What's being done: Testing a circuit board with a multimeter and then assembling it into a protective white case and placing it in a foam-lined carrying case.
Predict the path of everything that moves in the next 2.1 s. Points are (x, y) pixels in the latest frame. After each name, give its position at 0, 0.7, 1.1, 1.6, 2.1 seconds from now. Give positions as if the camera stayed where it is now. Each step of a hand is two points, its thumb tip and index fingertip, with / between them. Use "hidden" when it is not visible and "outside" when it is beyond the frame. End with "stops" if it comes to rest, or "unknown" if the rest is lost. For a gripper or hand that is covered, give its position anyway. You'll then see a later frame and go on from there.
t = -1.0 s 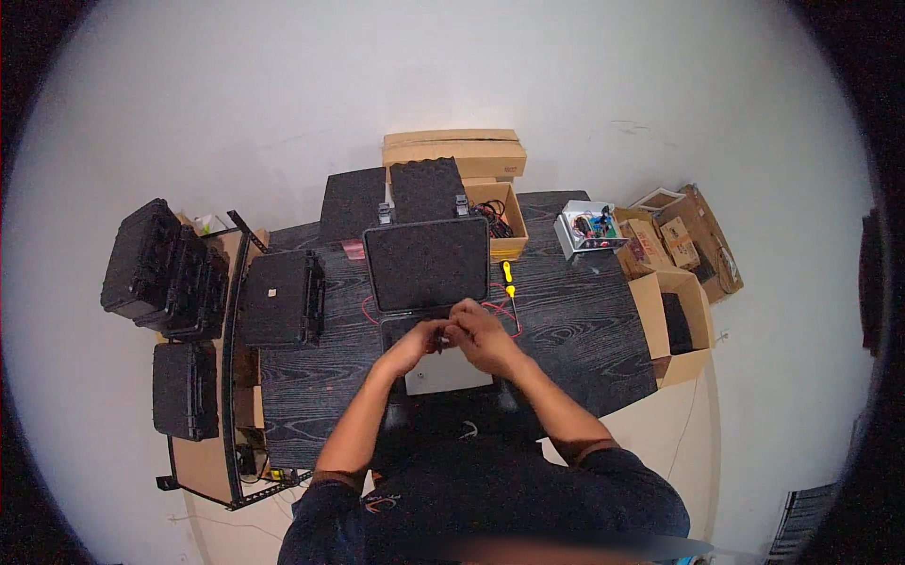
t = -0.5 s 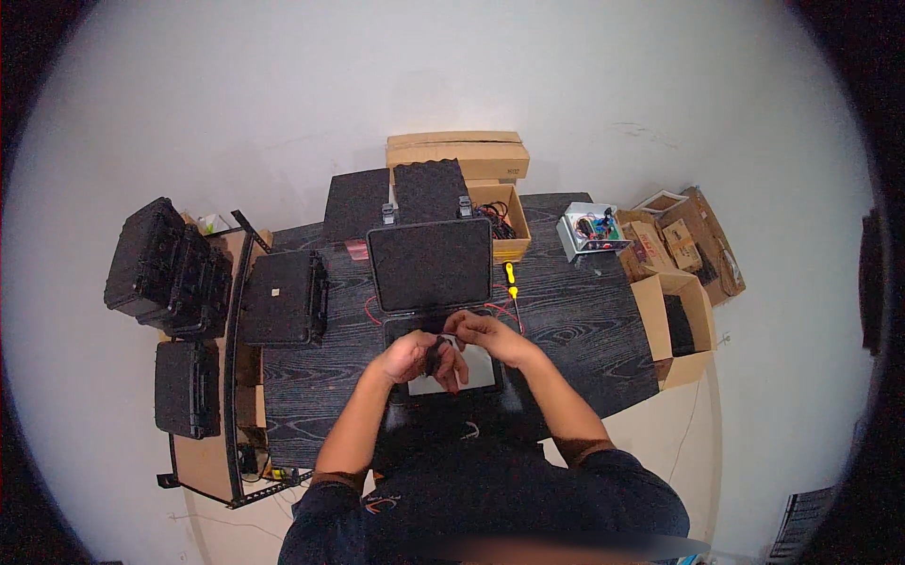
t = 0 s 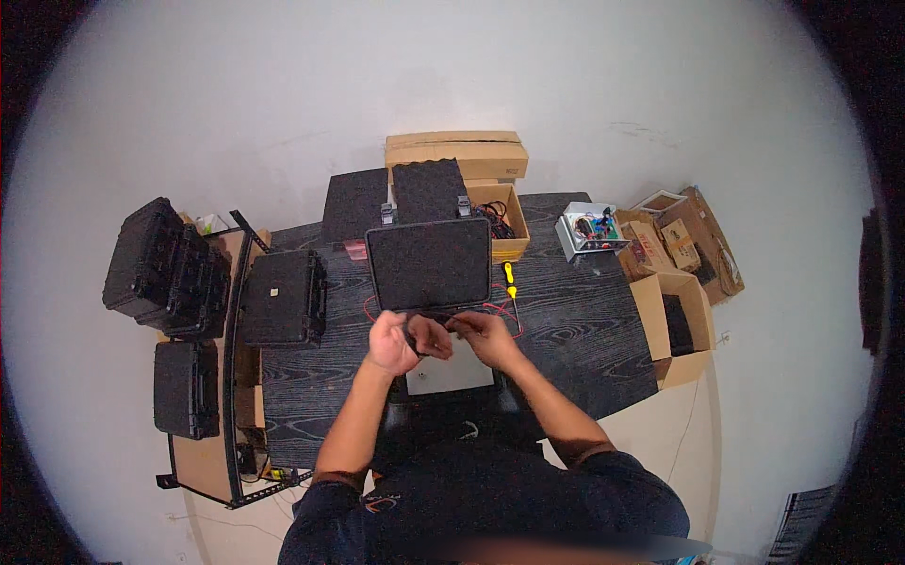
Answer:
black cable with red clip: (414, 333) (421, 342) (400, 316) (438, 351) (434, 360)
left hand: (399, 313)/(423, 349) (409, 328)/(421, 372) (375, 293)/(408, 300) (442, 323)/(448, 359) (444, 335)/(427, 372)
right hand: (456, 326)/(449, 322) (445, 336)/(435, 321) (446, 337)/(442, 335) (453, 324)/(451, 326) (449, 340)/(449, 344)

